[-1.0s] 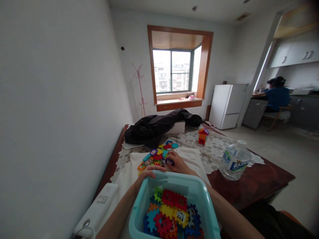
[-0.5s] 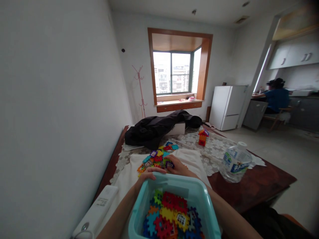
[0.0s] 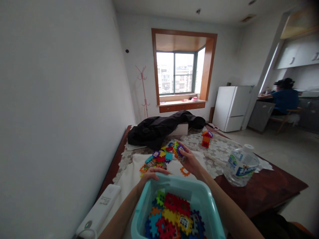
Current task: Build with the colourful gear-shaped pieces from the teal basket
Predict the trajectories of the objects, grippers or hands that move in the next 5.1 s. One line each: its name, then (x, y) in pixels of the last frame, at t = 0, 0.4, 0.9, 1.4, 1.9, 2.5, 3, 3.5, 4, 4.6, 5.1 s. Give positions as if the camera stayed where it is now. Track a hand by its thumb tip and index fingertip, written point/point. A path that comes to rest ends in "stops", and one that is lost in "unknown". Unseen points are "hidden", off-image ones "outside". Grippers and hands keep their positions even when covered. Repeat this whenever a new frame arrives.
handful of green, purple and orange pieces: (178, 151) (173, 207) (173, 207) (173, 207) (173, 207) (173, 207) (173, 207) (173, 207) (173, 207) (173, 207) hidden
handful of yellow, red and purple pieces: hidden hidden (169, 148) (168, 148) (168, 148) (165, 149) (164, 151) (164, 151) (165, 148) (170, 141) (168, 204)
right hand: (179, 151)/(177, 144) (178, 154)/(168, 155) (167, 153)/(169, 146) (169, 150)/(170, 146) (169, 151)/(169, 146) (164, 152)/(165, 148) (161, 154)/(160, 147) (161, 154)/(161, 151) (164, 151)/(162, 146) (170, 147)/(164, 140) (173, 207)/(154, 185)

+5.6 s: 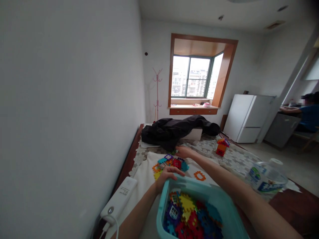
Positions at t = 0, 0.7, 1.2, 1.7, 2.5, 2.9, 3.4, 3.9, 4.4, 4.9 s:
left hand: (175, 180)/(183, 175) (172, 169)/(177, 168) (171, 165)/(169, 159) (174, 168)/(173, 160) (171, 165)/(171, 158) (171, 159)/(166, 158) (170, 159)/(171, 166) (172, 169)/(171, 167) (172, 170)/(173, 164) (170, 169)/(170, 159)
right hand: (178, 154)/(176, 152) (183, 158)/(181, 154) (193, 166)/(196, 164) unknown

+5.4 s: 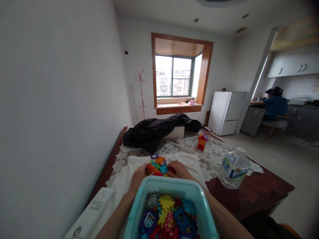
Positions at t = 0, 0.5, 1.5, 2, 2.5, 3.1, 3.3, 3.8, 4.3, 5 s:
bunch of red, green and teal pieces: hidden (168, 168) (180, 164) (168, 201) (168, 201) (168, 201) (168, 201) (168, 201) hidden hidden
orange piece with white window: hidden hidden hidden hidden hidden (173, 158) (179, 216) (179, 216) hidden hidden
red gear piece: hidden hidden hidden hidden (151, 172) (148, 170) (148, 163) (160, 198) (160, 198) hidden
lime green gear piece: hidden hidden hidden hidden hidden (163, 162) (163, 162) (165, 163) (178, 200) (178, 200)
lime green window piece: hidden hidden hidden hidden (156, 166) (156, 166) (156, 166) (152, 168) (144, 167) (163, 209)
grey gear piece: hidden hidden hidden hidden hidden (163, 171) (163, 171) (164, 170) (164, 169) (168, 158)
left hand: (153, 173)/(152, 165) (153, 172)/(153, 169) (150, 166)/(155, 166) (150, 175)/(154, 165) (154, 172)/(155, 172) (152, 172)/(150, 165) (151, 164)/(148, 159) (154, 170)/(155, 167) (151, 165)/(148, 166) (145, 162)/(153, 166)
right hand: (168, 174)/(166, 169) (169, 172)/(170, 169) (182, 158)/(176, 160) (172, 161)/(164, 161) unknown

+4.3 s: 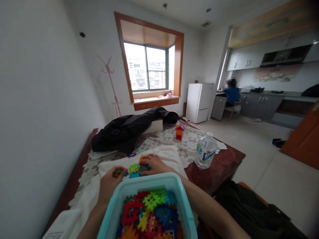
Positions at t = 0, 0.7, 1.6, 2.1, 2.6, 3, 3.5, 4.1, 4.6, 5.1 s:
lime green window piece: (118, 173) (139, 218) stops
grey gear piece: (143, 169) (145, 157) hidden hidden hidden hidden hidden hidden outside outside
teal gear piece: hidden hidden (127, 165) (136, 202) stops
solid orange gear piece: hidden hidden (144, 162) (150, 164) (173, 222) stops
red gear piece: hidden hidden hidden (136, 174) (131, 172) (119, 215) (119, 215) hidden hidden hidden
purple piece with white window: hidden hidden hidden hidden (145, 167) (147, 165) (148, 158) (146, 200) stops
blue window piece: hidden hidden hidden hidden hidden hidden (131, 175) (126, 166) (127, 170) (129, 174)
left hand: (127, 168)/(124, 170) (115, 169)/(127, 171) (127, 168)/(124, 165) (126, 167)/(132, 170) (130, 173)/(129, 172) (124, 177)/(133, 177) (128, 179)/(132, 174) (120, 166)/(122, 167) (132, 173)/(136, 179) (136, 177)/(137, 173)
right hand: (140, 174)/(139, 164) (146, 159)/(148, 154) (143, 166)/(144, 163) (156, 157)/(151, 161) (142, 172)/(140, 168) (145, 169)/(143, 164) (150, 157)/(148, 158) (146, 171)/(144, 167) (149, 168)/(149, 165) (147, 175)/(148, 170)

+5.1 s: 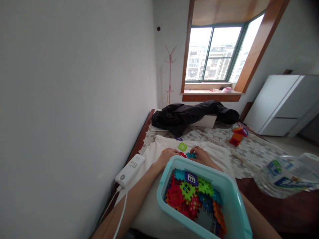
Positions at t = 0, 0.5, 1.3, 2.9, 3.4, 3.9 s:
blue window piece: (177, 149) (177, 153) (182, 199) stops
light blue gear piece: (191, 155) (196, 151) (196, 197) stops
yellow gear piece: hidden (193, 157) (192, 156) (202, 183) stops
left hand: (182, 155)/(182, 152) (180, 158)/(180, 155) (175, 153)/(175, 148) (175, 146)/(177, 144) (178, 153)/(181, 149) (178, 160)/(182, 149)
right hand: (189, 159)/(191, 155) (196, 148)/(197, 146) (190, 158)/(190, 154) (185, 156)/(180, 149) unknown

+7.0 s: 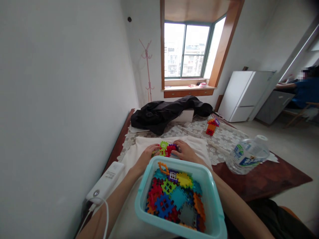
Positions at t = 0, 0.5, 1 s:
red gear piece: (171, 150) (169, 148) (174, 142)
right hand: (172, 151)/(172, 146) (174, 148)/(174, 150) (174, 144)/(173, 145)

